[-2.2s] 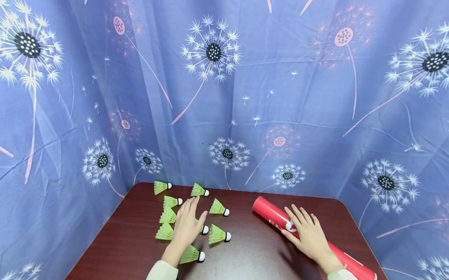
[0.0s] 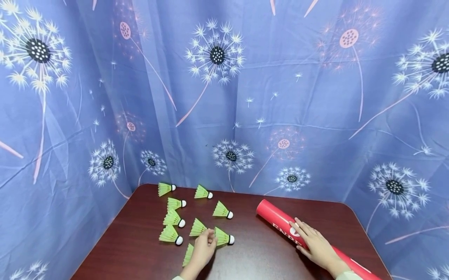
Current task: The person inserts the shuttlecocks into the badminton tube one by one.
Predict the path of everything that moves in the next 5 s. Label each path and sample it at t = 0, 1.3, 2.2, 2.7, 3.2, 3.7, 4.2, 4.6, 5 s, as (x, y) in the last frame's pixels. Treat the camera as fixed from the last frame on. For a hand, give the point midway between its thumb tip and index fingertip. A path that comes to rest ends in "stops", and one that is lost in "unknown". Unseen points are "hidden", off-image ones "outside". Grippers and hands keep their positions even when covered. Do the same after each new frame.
red badminton tube: (313, 240) (312, 242) (315, 241) (314, 241) (311, 240) (308, 241) (302, 243) (297, 243) (294, 243)
yellow-green shuttlecock: (224, 238) (224, 238) (225, 237) (223, 230) (219, 217) (215, 207) (221, 208) (225, 210) (228, 212)
left hand: (219, 236) (219, 240) (220, 238) (218, 232) (213, 219) (209, 208) (215, 207) (221, 210) (226, 213)
right hand: (296, 234) (296, 237) (298, 236) (295, 235) (293, 237) (290, 239) (284, 242) (279, 245) (277, 245)

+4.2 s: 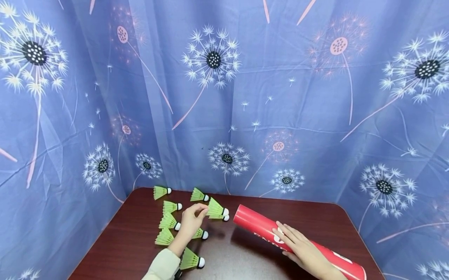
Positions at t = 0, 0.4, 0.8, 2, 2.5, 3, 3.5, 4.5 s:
red badminton tube: (297, 243) (292, 243) (290, 242) (288, 243) (287, 243) (287, 243) (290, 243) (294, 243)
yellow-green shuttlecock: (217, 210) (222, 212) (225, 214) (226, 216) hidden hidden hidden hidden
left hand: (211, 209) (217, 212) (223, 215) (227, 219) (227, 220) (219, 215) (197, 212) (192, 230)
right hand: (280, 242) (275, 245) (273, 246) (272, 246) (271, 246) (271, 245) (274, 247) (277, 245)

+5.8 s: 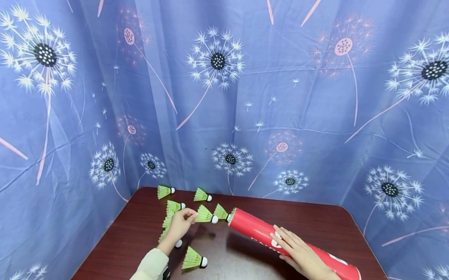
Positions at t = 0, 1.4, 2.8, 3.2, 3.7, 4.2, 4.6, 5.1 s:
yellow-green shuttlecock: (206, 215) (222, 217) (226, 221) hidden hidden hidden hidden hidden
left hand: (199, 215) (221, 218) (228, 223) (228, 223) (221, 220) (197, 228) (187, 243) (191, 250)

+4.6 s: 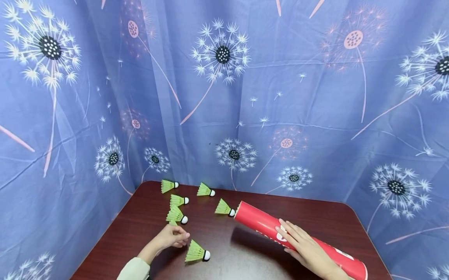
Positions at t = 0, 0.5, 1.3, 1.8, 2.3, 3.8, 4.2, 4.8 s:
red badminton tube: (299, 240) (298, 241) (297, 241) (294, 241) stops
yellow-green shuttlecock: (197, 252) (198, 252) (201, 231) (211, 215) (221, 211) (228, 216) hidden hidden
left hand: (190, 238) (195, 244) (197, 227) (206, 214) (215, 211) (229, 218) (230, 219) (221, 218)
right hand: (283, 241) (282, 241) (281, 242) (278, 243) (276, 244) (274, 245) (274, 244) (277, 246)

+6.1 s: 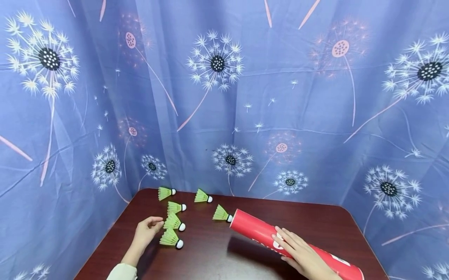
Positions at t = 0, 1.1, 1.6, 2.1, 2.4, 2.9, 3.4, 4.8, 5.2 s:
red badminton tube: (295, 246) (295, 247) (294, 246) (292, 246) (292, 246) (289, 244) (288, 245) stops
yellow-green shuttlecock: (171, 239) (172, 239) (175, 233) (183, 225) (188, 222) (200, 216) (215, 215) (222, 220) hidden
left hand: (165, 221) (168, 236) (171, 231) (178, 223) (183, 219) (194, 214) (210, 214) (223, 223) (225, 223)
right hand: (279, 249) (279, 251) (279, 251) (278, 250) (277, 250) (273, 248) stops

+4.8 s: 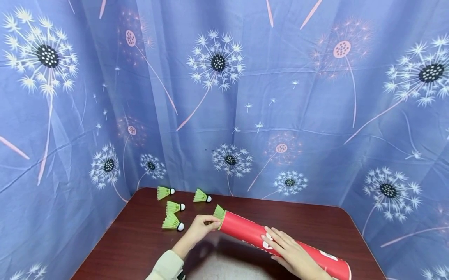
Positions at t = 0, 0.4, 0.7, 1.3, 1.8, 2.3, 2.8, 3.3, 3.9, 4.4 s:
yellow-green shuttlecock: (173, 222) (173, 222) (173, 222) (173, 222) (173, 222) (173, 222) (173, 224) (175, 223) (188, 218) (201, 214)
left hand: (222, 224) (224, 224) (223, 224) (203, 219) (171, 210) (169, 218) (168, 222) (170, 222) (182, 218) (195, 215)

